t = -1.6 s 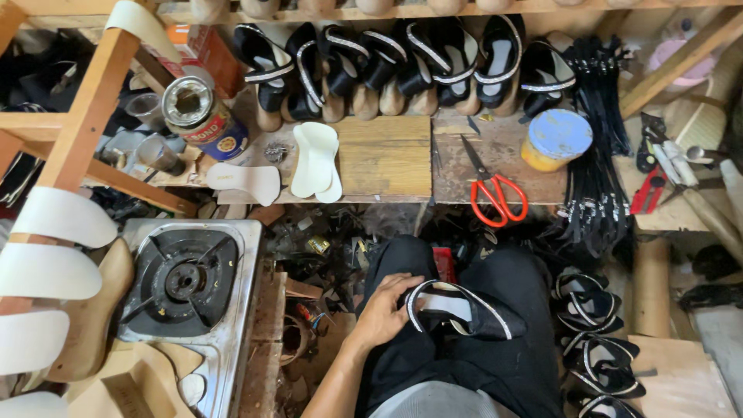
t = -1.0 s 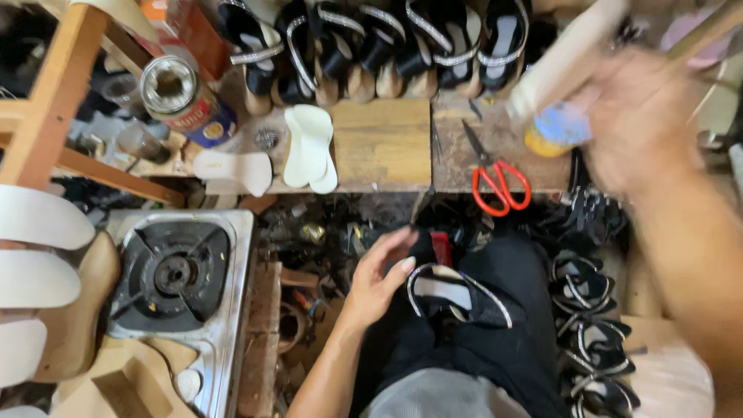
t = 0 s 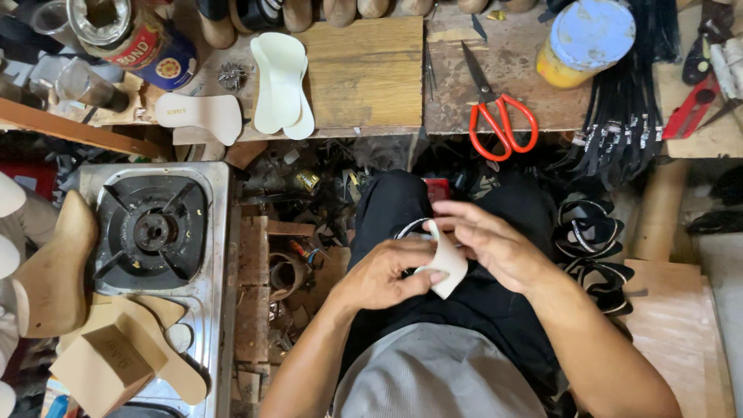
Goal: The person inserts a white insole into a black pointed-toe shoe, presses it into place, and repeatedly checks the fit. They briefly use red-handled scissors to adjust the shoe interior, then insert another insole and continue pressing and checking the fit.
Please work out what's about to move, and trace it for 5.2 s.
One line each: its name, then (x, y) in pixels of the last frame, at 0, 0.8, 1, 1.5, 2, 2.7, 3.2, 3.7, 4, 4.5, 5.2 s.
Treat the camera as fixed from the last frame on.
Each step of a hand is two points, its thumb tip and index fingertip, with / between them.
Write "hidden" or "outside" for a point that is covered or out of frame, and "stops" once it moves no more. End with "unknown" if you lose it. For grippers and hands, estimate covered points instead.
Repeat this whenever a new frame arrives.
white insole with gold lettering: (446, 260) (471, 269) (467, 278) (475, 267) (457, 264) (443, 283) (442, 294) (447, 292) (449, 285) (438, 293) (440, 294)
left hand: (438, 279)/(436, 273) (431, 289)/(444, 255) (431, 296)/(431, 285) (445, 291)/(435, 233) (407, 261)/(410, 240) (423, 283)/(433, 272) (407, 290)/(411, 277) (397, 285)/(404, 275) (393, 289)/(407, 278) (393, 292)/(408, 281) (411, 302)/(411, 283)
right hand: (464, 231)/(442, 212) (484, 259)/(482, 244) (485, 264)/(484, 250) (495, 258)/(495, 246) (493, 277)/(493, 261) (436, 320)/(447, 261) (449, 323)/(450, 298) (469, 330)/(465, 276) (479, 308)/(478, 275) (437, 317)/(442, 287) (452, 309)/(452, 285)

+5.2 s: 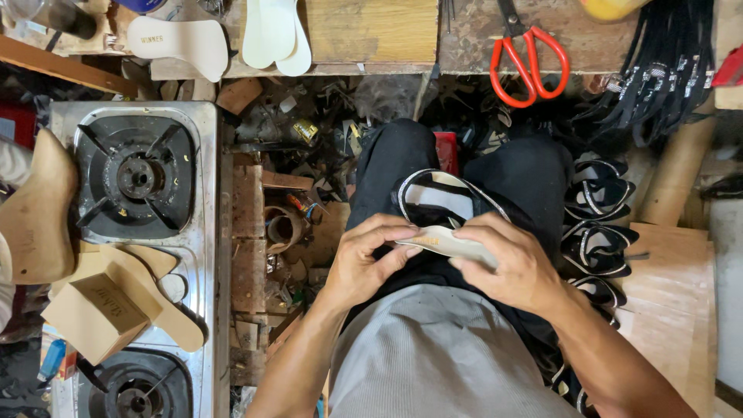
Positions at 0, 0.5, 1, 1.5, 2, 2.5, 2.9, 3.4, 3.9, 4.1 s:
black pointed-toe shoe with rhinestone strap: (462, 203) (462, 203) (422, 201) (393, 203) (380, 206) (383, 206) (384, 205) (391, 209) stops
white insole with gold lettering: (447, 244) (445, 209) (430, 199) (417, 200) (411, 202) (412, 203) (412, 203) (416, 206) stops
left hand: (414, 252)/(416, 230) (380, 210)/(374, 183) (400, 218)/(396, 178) (396, 225)/(393, 180) (377, 203)/(391, 180) (381, 200)/(393, 181) stops
right hand: (458, 260)/(460, 234) (470, 230)/(468, 220) (447, 215)/(441, 203) (434, 216)/(425, 204) (431, 216)/(419, 205) (429, 215)/(418, 205) (429, 215)/(418, 204) (432, 220)/(421, 208) stops

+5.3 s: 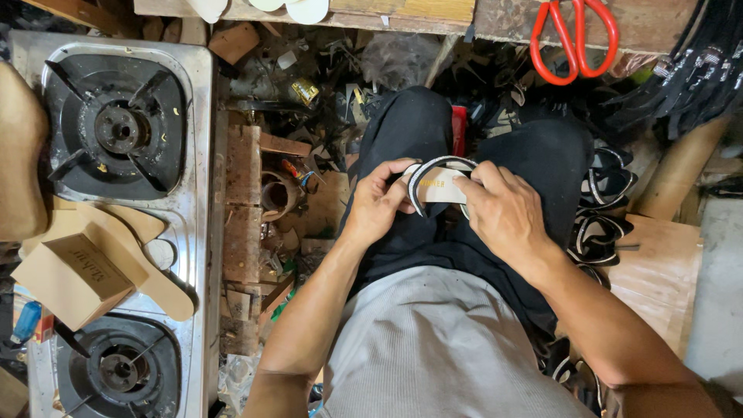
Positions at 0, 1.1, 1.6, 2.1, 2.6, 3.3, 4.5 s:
black pointed-toe shoe with rhinestone strap: (450, 188) (470, 120) (466, 140) (498, 162) (467, 191) (472, 205) (466, 220)
white insole with gold lettering: (446, 186) (458, 149) (460, 165) (490, 187) (466, 214) (468, 231) (463, 253)
left hand: (409, 176)/(419, 166) (448, 191)/(432, 147) (458, 210)/(441, 168) (465, 244)/(451, 184) (454, 220)/(445, 190) (459, 223)/(450, 205) (453, 229)/(438, 206)
right hand: (470, 197)/(458, 182) (476, 224)/(483, 184) (478, 217)/(474, 194) (489, 214)/(490, 185) (472, 223)/(475, 209) (468, 228)/(465, 230) (470, 224)/(467, 220)

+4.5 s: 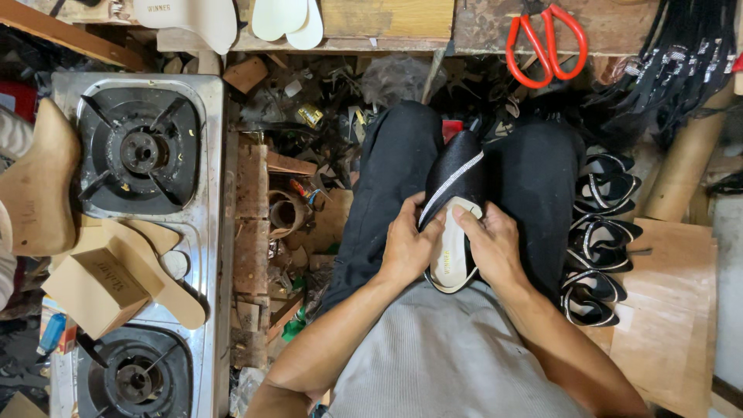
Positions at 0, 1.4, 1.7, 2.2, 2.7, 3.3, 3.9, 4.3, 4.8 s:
black pointed-toe shoe with rhinestone strap: (454, 207) (450, 215) (433, 226) (447, 232) (448, 232) (448, 228) (444, 233) stops
white insole with gold lettering: (453, 238) (451, 242) (437, 252) (451, 259) (454, 260) (452, 254) (450, 260) stops
left hand: (441, 214)/(428, 196) (442, 205)/(428, 183) (413, 170)/(430, 174) (427, 177)/(445, 175) (420, 167)/(456, 171) (414, 163)/(452, 170) (412, 173)/(437, 176) (411, 176)/(437, 180) (414, 182)/(440, 182)
right hand: (458, 209)/(456, 207) (463, 198)/(467, 203) (435, 218)/(446, 210) (458, 207)/(455, 207) (453, 213)/(456, 202) (457, 220)/(455, 200) (453, 234)/(455, 241) (455, 251)/(457, 255) (455, 238)/(461, 254)

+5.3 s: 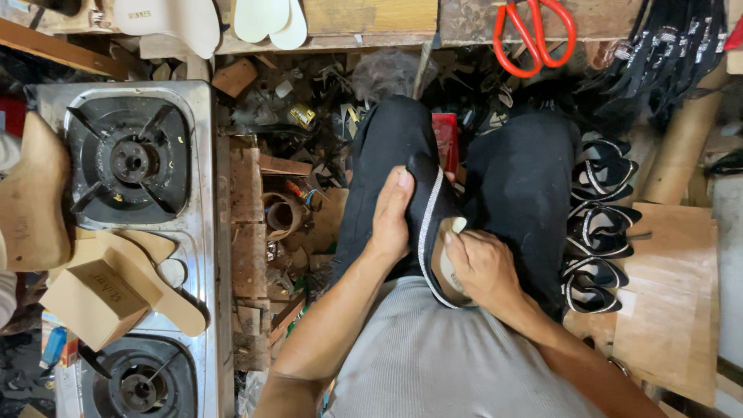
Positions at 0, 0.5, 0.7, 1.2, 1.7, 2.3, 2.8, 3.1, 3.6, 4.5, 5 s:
black pointed-toe shoe with rhinestone strap: (435, 229) (439, 227) (442, 229) (406, 204) (420, 210) (414, 192) (426, 257) (454, 221) (458, 229) (443, 240) (467, 270)
white insole with gold lettering: (442, 258) (444, 255) (448, 261) (422, 231) (435, 238) (436, 218) (444, 254) (458, 205) (457, 212) (441, 228) (455, 275)
left hand: (405, 174)/(432, 176) (404, 173)/(432, 172) (409, 173)/(434, 174) (350, 148)/(404, 145) (366, 149)/(418, 146) (340, 144)/(395, 129) (393, 179)/(437, 165) (455, 198)/(454, 156) (449, 193)/(434, 142) (429, 173)/(427, 161) (416, 260)/(435, 247)
right hand: (450, 237)/(456, 248) (451, 245)/(458, 258) (454, 225)/(459, 246) (474, 262)/(456, 235) (453, 247)/(458, 258) (474, 235)/(462, 223) (504, 214)/(485, 205) (503, 165)/(486, 146) (465, 197)/(469, 169) (446, 227)/(448, 195) (483, 268)/(471, 236)

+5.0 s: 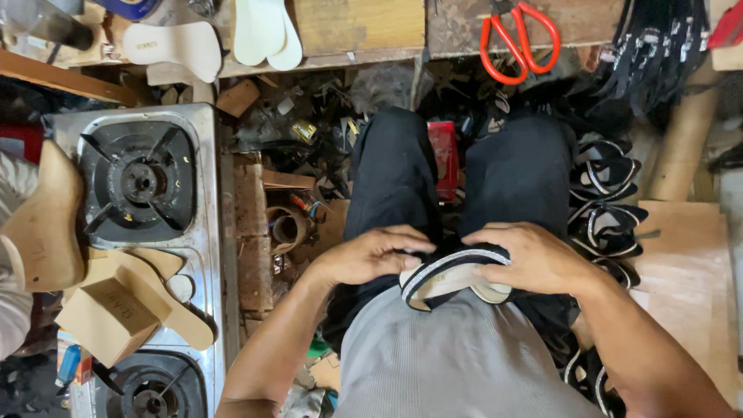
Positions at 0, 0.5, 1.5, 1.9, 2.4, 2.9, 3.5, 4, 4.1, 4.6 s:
black pointed-toe shoe with rhinestone strap: (464, 273) (463, 279) (468, 174) (484, 182) (441, 235) (439, 233) (431, 239) (426, 236) (421, 232) (418, 234)
white insole with gold lettering: (453, 279) (452, 281) (464, 197) (482, 207) (449, 261) (447, 259) (438, 258) (437, 256) (433, 251) (424, 253)
left hand: (413, 265)/(432, 252) (444, 277)/(445, 275) (449, 210)/(459, 201) (447, 219)/(457, 183) (407, 171)/(433, 154) (404, 171)/(431, 160) (394, 180)/(419, 175) (384, 178)/(414, 173) (378, 176)/(411, 169) (380, 176)/(427, 176)
right hand: (480, 271)/(468, 239) (476, 276)/(466, 253) (494, 218)/(506, 179) (488, 194)/(489, 176) (444, 223)/(454, 209) (452, 216)/(448, 209) (447, 262)/(450, 224) (454, 277)/(448, 235) (458, 283)/(453, 241) (419, 258)/(428, 222)

